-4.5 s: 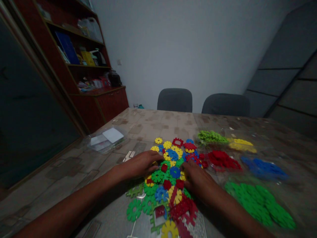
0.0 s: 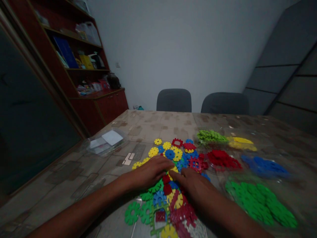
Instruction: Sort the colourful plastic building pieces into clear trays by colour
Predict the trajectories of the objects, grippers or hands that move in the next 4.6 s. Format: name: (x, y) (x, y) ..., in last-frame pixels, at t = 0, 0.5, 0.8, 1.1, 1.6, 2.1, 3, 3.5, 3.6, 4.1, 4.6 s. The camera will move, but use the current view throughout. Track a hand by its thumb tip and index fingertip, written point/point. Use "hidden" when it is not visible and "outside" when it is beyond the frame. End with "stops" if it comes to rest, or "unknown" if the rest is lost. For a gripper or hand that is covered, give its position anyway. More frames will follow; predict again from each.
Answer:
yellow snowflake disc: hidden hidden hidden (174, 173) (174, 173) (175, 170) (225, 148) (239, 139) (239, 139) (239, 139) hidden
left hand: (166, 173)/(176, 170) (167, 170)/(175, 169) (169, 169)/(175, 171) (168, 172)/(175, 169) (165, 169)/(168, 173) unknown

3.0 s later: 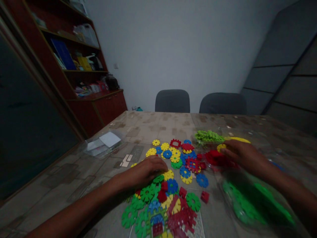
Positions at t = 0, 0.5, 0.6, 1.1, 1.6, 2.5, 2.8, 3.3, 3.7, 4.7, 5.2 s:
yellow snowflake disc: (222, 148) (236, 139) (236, 139) (236, 139) hidden hidden hidden hidden hidden hidden hidden
left hand: (165, 173)/(169, 177) (164, 173)/(169, 176) (162, 171)/(168, 173) (144, 177)/(160, 168) (156, 164)/(165, 162) (162, 170)/(168, 169) (162, 179)/(170, 175) (168, 181)/(173, 176) (168, 181)/(173, 176) (168, 182)/(168, 178) (162, 164)/(166, 164)

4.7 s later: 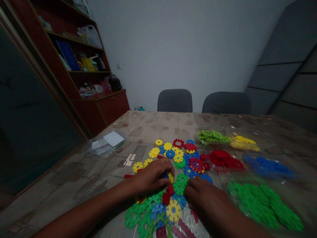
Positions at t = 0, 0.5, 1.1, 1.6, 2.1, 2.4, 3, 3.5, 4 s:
yellow snowflake disc: (178, 158) (178, 158) (176, 162) (182, 168) (179, 167) stops
left hand: (171, 182)/(172, 178) (165, 163)/(169, 164) (165, 171)/(169, 173) (164, 171)/(173, 166) (160, 167)/(169, 167) (157, 170)/(167, 165) (159, 168)/(168, 164) (159, 173)/(168, 172) (160, 172)/(168, 173)
right hand: (192, 197)/(185, 201) (198, 179)/(188, 180) (184, 167)/(179, 166) (189, 170)/(187, 172) (179, 178)/(177, 186) (174, 184)/(168, 173) (183, 181)/(179, 185) (187, 197)/(175, 178) (184, 194)/(183, 194)

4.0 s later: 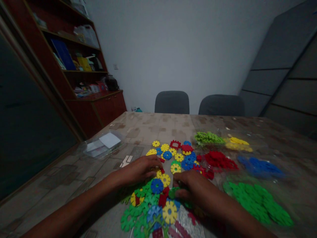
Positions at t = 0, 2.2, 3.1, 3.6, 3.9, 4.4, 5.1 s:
small bunch of yellow discs: hidden (152, 177) (152, 178) (152, 178) (152, 180) (169, 182) (198, 160)
left hand: (157, 174)/(164, 175) (143, 194)/(163, 176) unknown
right hand: (181, 195)/(179, 196) (200, 221)/(183, 208) (191, 194)/(186, 198) (191, 194)/(186, 199) (191, 194)/(186, 198) (180, 191)/(174, 180) (201, 163)/(200, 166)

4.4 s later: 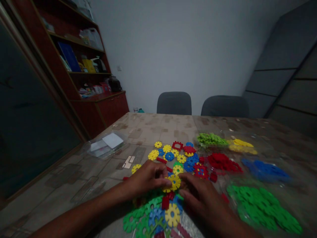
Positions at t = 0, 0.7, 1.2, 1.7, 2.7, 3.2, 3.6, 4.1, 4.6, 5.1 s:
small bunch of yellow discs: (172, 183) (201, 161) (252, 135) (241, 144) stops
yellow snowflake disc: (154, 155) (154, 155) (154, 155) (154, 155) (154, 160) (148, 165) (147, 167) (147, 165) (146, 169) (146, 165)
left hand: (171, 184)/(163, 183) (164, 166)/(167, 168) (155, 157)/(158, 158) (147, 158)/(152, 156) (154, 160)/(156, 163) (147, 167)/(149, 162) (146, 170)/(148, 165) (142, 171)/(144, 165) (135, 175)/(152, 167) (139, 174)/(147, 167)
right hand: (183, 193)/(176, 182) (205, 165)/(203, 168) (252, 136)/(256, 140) (255, 134)/(251, 138) (189, 202)/(180, 199) (191, 207)/(179, 192) (192, 205)/(183, 199) (193, 208)/(187, 197) (195, 207)/(188, 197) (196, 207)/(188, 196)

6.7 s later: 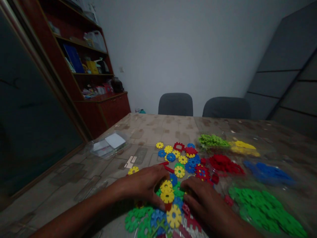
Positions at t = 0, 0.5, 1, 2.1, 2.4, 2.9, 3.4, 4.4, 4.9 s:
yellow snowflake disc: (166, 188) (172, 189) (185, 180) (190, 196) (188, 192) (185, 181) hidden hidden (193, 177)
yellow snowflake disc: (180, 172) (180, 172) (180, 172) (180, 172) (180, 172) (180, 172) (182, 174) (187, 174) (190, 175)
left hand: (167, 213)/(169, 186) (173, 197)/(165, 190) (177, 192)/(176, 188) (144, 181)/(155, 169) (146, 181)/(156, 175) (148, 183)/(154, 176) (151, 181)/(158, 180) (149, 193)/(164, 184) (149, 184)/(156, 181)
right hand: (187, 197)/(181, 194) (183, 198)/(178, 192) (194, 179)/(193, 185) (197, 212)/(184, 186) (192, 199)/(184, 195) (187, 183)/(177, 180) (185, 184)/(178, 185) (183, 186)/(174, 184) (194, 178)/(184, 175)

